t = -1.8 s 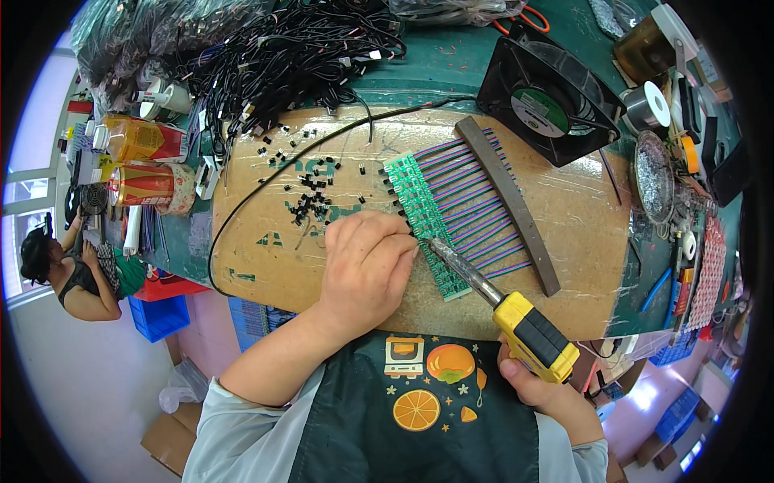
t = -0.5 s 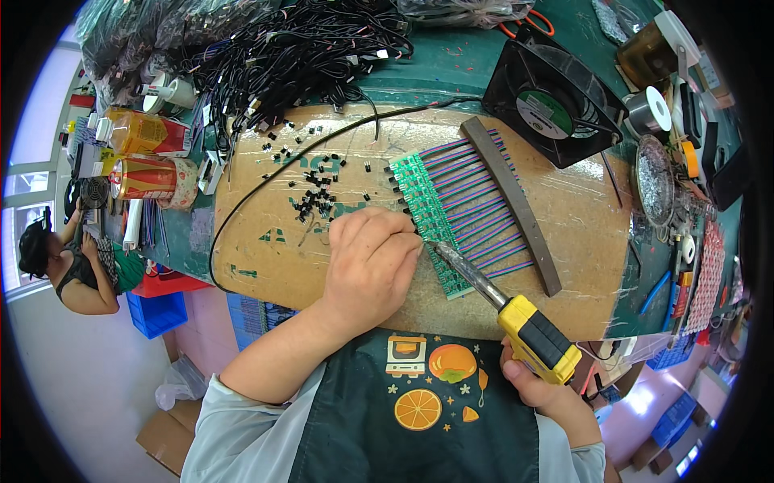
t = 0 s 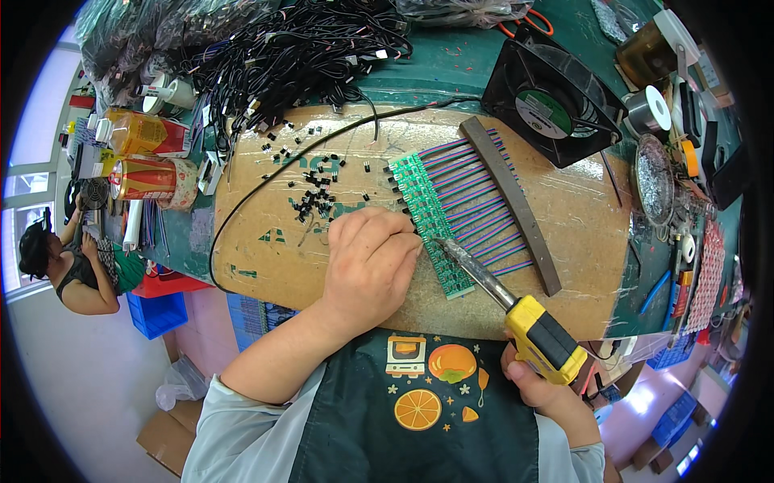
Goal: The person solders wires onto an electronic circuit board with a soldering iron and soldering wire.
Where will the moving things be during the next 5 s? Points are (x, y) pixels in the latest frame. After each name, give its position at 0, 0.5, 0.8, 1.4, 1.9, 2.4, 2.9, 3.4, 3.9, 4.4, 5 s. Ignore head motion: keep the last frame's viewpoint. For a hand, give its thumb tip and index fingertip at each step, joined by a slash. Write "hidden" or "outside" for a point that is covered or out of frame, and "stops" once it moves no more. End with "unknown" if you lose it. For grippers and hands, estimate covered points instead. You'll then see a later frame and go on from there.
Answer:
yellow and black soldering gun: (533, 327) (526, 324) (562, 328) (674, 302) (587, 330) (560, 332) (506, 294) (507, 291) (531, 320) (527, 338) (524, 334)
right hand: (496, 369)/(503, 362) (493, 368)/(502, 359) (514, 373)/(521, 327) (642, 311)/(652, 286) (541, 368)/(551, 313) (513, 364)/(520, 362) (456, 350)/(466, 303) (462, 339)/(469, 310) (487, 372)/(496, 361) (491, 382)/(501, 366) (491, 374)/(497, 362)

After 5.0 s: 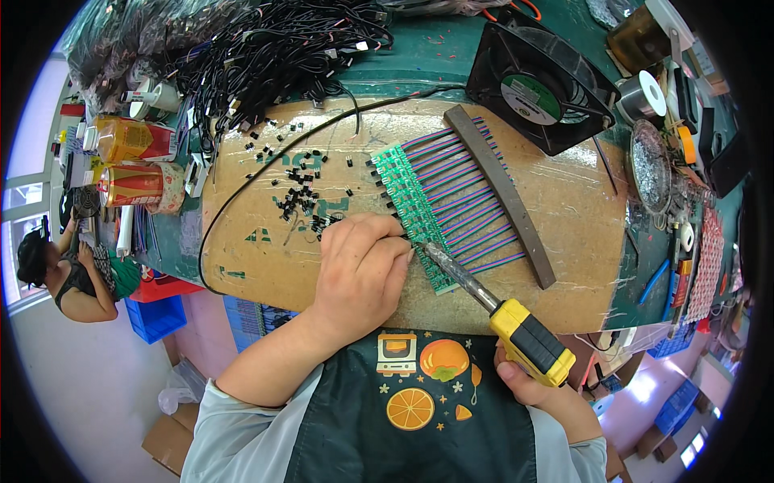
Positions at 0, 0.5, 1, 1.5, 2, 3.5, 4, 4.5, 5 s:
yellow and black soldering gun: (519, 327) (522, 328) (524, 329) (525, 331) (539, 336) (507, 332) (514, 307) (531, 331) (524, 347)
right hand: (486, 369)/(492, 357) (489, 369)/(498, 365) (489, 371)/(499, 365) (489, 373)/(500, 368) (497, 377)/(507, 377) (457, 367)/(460, 329) (465, 354)/(467, 348) (484, 378)/(491, 354) (489, 381)/(495, 348)

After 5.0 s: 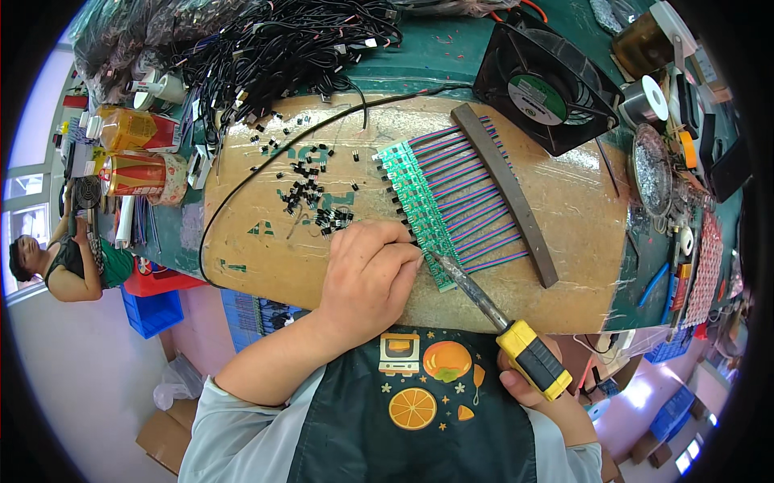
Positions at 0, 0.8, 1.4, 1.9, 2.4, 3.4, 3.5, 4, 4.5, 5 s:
yellow and black soldering gun: (525, 347) (521, 342) (524, 342) (522, 343) (620, 338) (576, 327) (576, 326) (532, 311) (523, 299) (539, 306)
left hand: (412, 259)/(412, 254) (411, 258)/(412, 254) (412, 258)/(413, 253) (412, 260)/(413, 253) (405, 262)/(408, 256) (324, 237)/(317, 231) (322, 238)/(315, 234) (422, 336)/(433, 326) (449, 347)/(465, 337) (435, 328)/(441, 319)
right hand: (490, 380)/(495, 348) (487, 377)/(495, 351) (491, 375)/(497, 351) (491, 375)/(498, 352) (574, 362)/(588, 322) (534, 363)/(536, 352) (534, 360)/(535, 351) (472, 352)/(476, 337) (470, 340)/(472, 328) (482, 347)/(485, 336)

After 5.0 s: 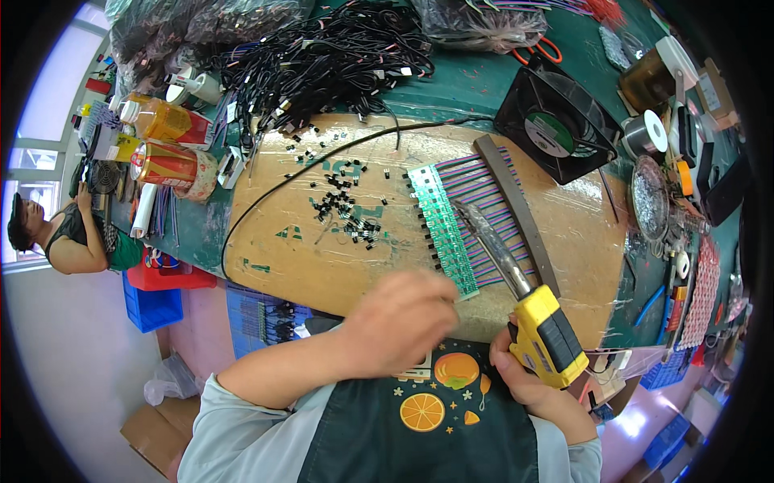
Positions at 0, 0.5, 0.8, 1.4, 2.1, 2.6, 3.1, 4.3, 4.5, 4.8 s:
yellow and black soldering gun: (542, 320) (533, 363) (527, 359) (526, 359) (536, 345) (572, 338) (663, 310) (543, 349) stops
left hand: (448, 335)/(455, 326) (432, 282)/(434, 275) stops
right hand: (488, 357)/(491, 347) (500, 392)/(508, 381) (496, 389)/(501, 368) (497, 386)/(502, 365) (513, 383)/(507, 354) (553, 376)/(538, 342) (650, 329)/(638, 302) (519, 386)/(513, 356) (513, 384)/(510, 364) (512, 387)/(509, 348)

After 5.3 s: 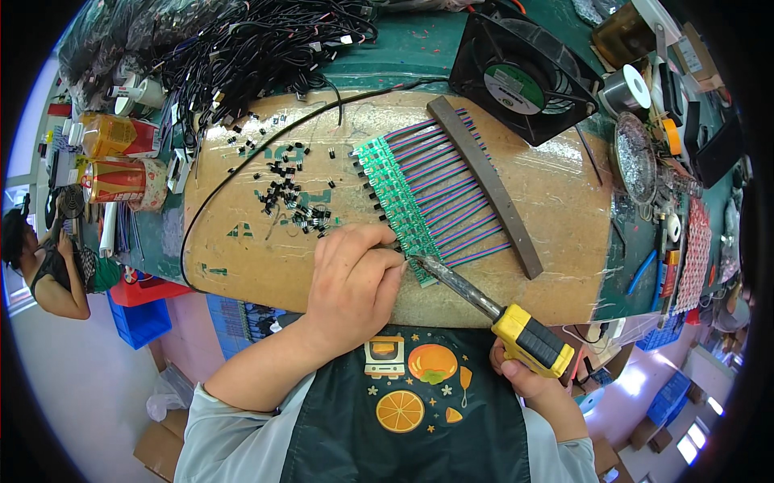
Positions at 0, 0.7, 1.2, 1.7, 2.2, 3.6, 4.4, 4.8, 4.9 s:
yellow and black soldering gun: (521, 330) (519, 335) (520, 336) (524, 340) (624, 321) (495, 303) (527, 348) (516, 345) (515, 344)
left hand: (394, 266)/(394, 261) (394, 266)/(395, 260) (394, 266)/(395, 261) (396, 266)/(395, 261) (327, 246)/(322, 235) (438, 358)/(451, 345) (399, 275)/(400, 269) stops
right hand: (490, 367)/(495, 362) (490, 370)/(496, 367) (490, 369)/(497, 366) (493, 371)/(500, 372) (590, 352)/(589, 309) (450, 349)/(452, 339) (491, 379)/(492, 363) (487, 376)/(488, 345) (485, 376)/(488, 345)

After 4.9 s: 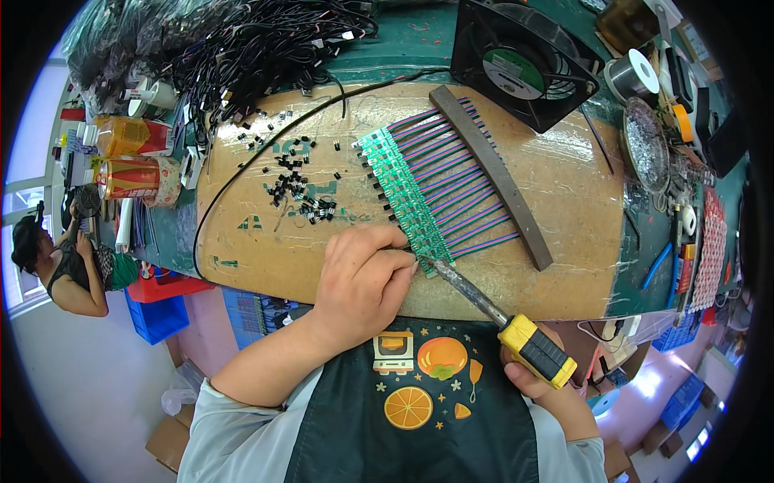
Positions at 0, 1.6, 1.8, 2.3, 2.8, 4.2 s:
yellow and black soldering gun: (526, 341) (528, 342) (529, 342) (538, 345) (547, 341) (499, 290)
right hand: (495, 372)/(499, 341) (495, 373)/(501, 350) (496, 374)/(501, 350) (504, 370)/(511, 363) (509, 368)/(516, 366) (459, 343)/(464, 311)

